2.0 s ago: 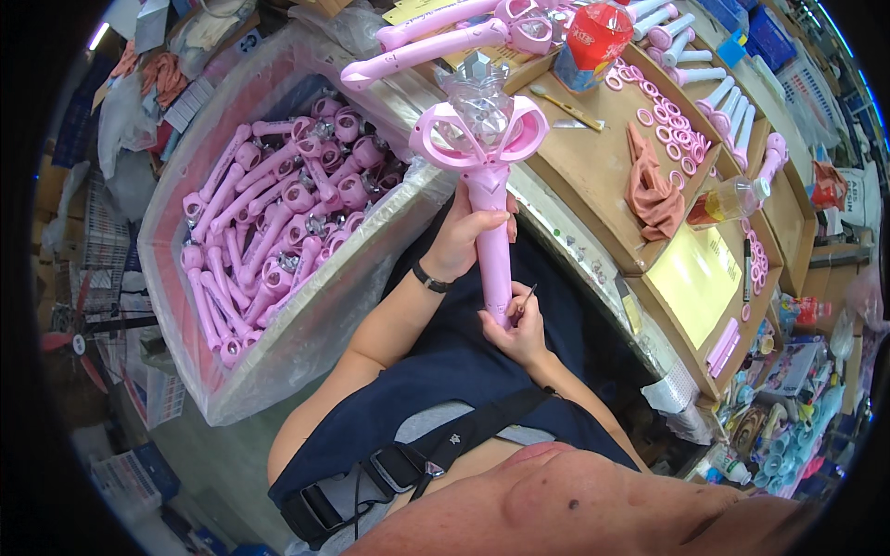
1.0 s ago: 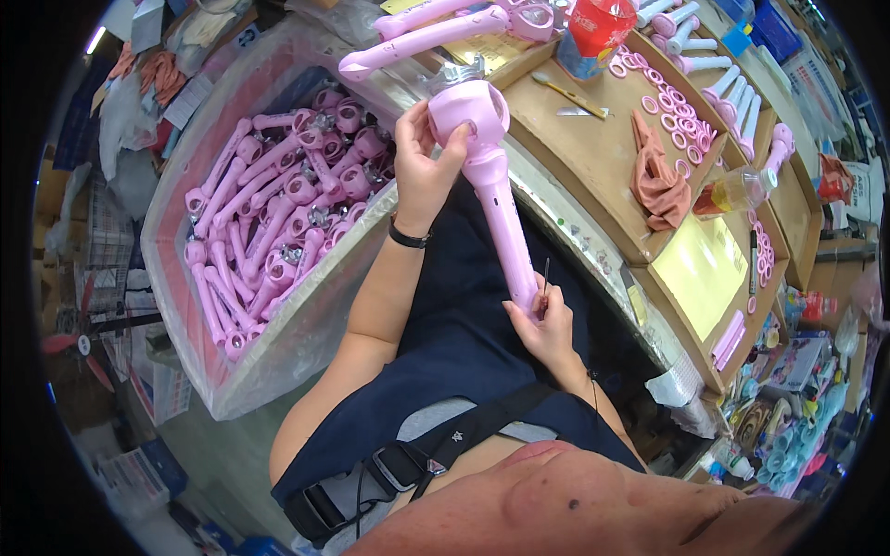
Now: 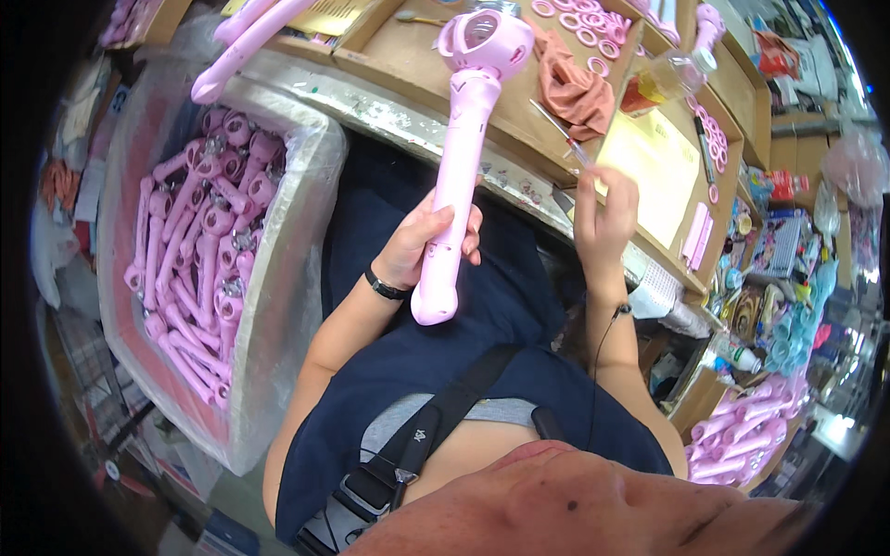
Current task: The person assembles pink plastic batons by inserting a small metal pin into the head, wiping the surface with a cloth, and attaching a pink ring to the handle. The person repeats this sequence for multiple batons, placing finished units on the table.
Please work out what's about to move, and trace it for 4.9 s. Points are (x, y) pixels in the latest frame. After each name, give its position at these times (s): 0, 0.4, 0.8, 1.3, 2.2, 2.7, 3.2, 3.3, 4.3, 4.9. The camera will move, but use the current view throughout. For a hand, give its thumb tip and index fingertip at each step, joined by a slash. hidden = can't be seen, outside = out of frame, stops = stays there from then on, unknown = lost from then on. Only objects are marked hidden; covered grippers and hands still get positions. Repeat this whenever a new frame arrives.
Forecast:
pink toy wand: (462, 153) (474, 153) (487, 158) (489, 160) (491, 160) (489, 160) (488, 161) (487, 161) (497, 160) (496, 161)
thin metal tool with red handle: (563, 133) (532, 138) stops
scraper blade with yellowish taped grip: (566, 204) (535, 198) (502, 191) (514, 183) (518, 187) (508, 193) (516, 184) (508, 187) stops
left hand: (449, 212)/(479, 182) (467, 242)/(486, 206) (489, 253)/(482, 206) (494, 254)/(482, 206) (495, 255)/(481, 207) (492, 256)/(481, 210) (489, 254)/(478, 206) (487, 252)/(479, 208) (485, 258)/(473, 198) (486, 258)/(473, 199)
right hand: (573, 181)/(588, 168) (573, 240)/(582, 226) (517, 201)/(520, 194) (524, 196)/(527, 190) (520, 200)/(524, 197) (520, 197)/(524, 194) (514, 197)/(520, 194) (515, 196)/(520, 193) (519, 205)/(524, 200) (520, 197)/(525, 195)

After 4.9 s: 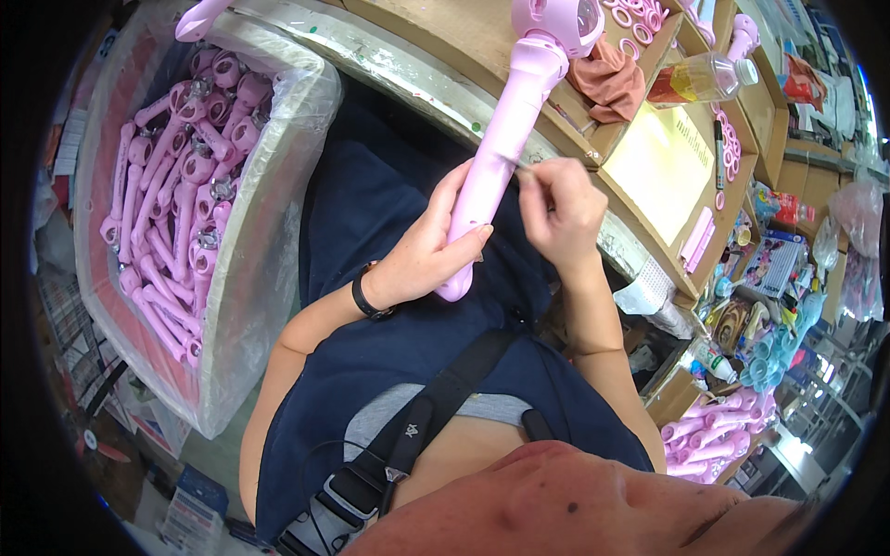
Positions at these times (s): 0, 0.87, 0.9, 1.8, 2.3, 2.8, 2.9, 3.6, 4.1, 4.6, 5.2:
pink toy wand: (510, 129) (484, 114) (482, 113) (477, 82) (537, 95) (541, 100) (528, 112) (479, 159) (482, 133) (470, 146) (420, 167)
scraper blade with yellowish taped grip: (521, 167) (592, 205) stops
left hand: (486, 235)/(478, 167) (458, 220)/(469, 173) (458, 221)/(466, 174) (431, 145)/(462, 129) (458, 169)/(530, 194) (459, 199)/(483, 199) (438, 175)/(465, 169) (414, 102)/(434, 55) (456, 149)/(376, 60) (462, 137)/(475, 109) (387, 150)/(416, 108)
right hand: (532, 173)/(538, 172) (587, 154)/(607, 142) (593, 137)/(613, 125) (544, 90)/(549, 63) (584, 77)/(537, 41) (542, 108)/(512, 82) (524, 131)/(499, 99) (523, 177)/(467, 209) (488, 180)/(459, 169) (571, 189)/(569, 185) (668, 128)/(686, 116)

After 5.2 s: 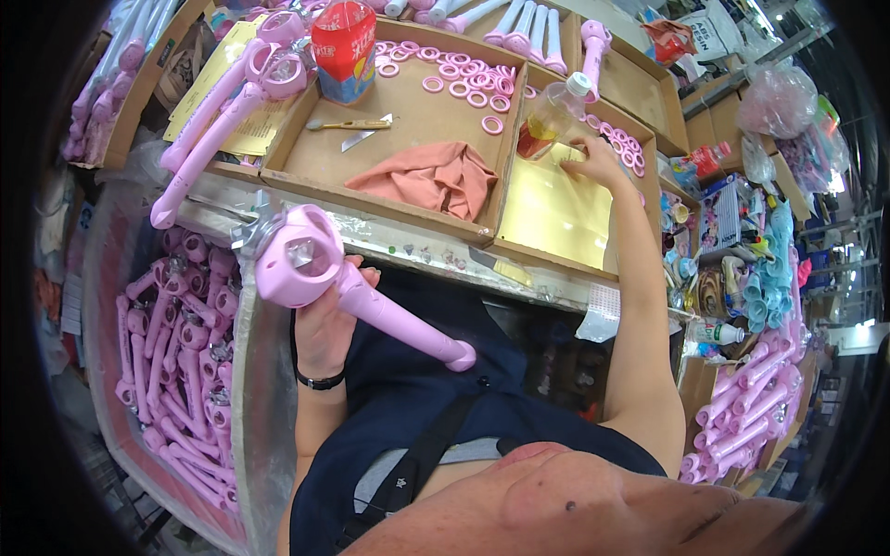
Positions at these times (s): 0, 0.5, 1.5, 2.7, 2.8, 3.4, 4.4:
pink toy wand: (355, 295) (346, 300) (335, 294) (311, 301) (308, 304) (310, 309) (267, 288)
clear printed sticker label: hidden hidden hidden (426, 273) (421, 277) (385, 274) (370, 287)
left hand: (326, 290)/(338, 253) (270, 334)/(285, 259) (270, 333)/(278, 264) (276, 353)/(260, 281) (278, 357)/(259, 284) (277, 366)/(259, 286) (220, 330)/(235, 235)
right hand: (564, 167)/(576, 146) (568, 157)/(570, 145) (572, 156)/(570, 147) (452, 255)/(453, 249) (443, 256)/(444, 250) (404, 261)/(410, 253) (420, 298)/(412, 250)

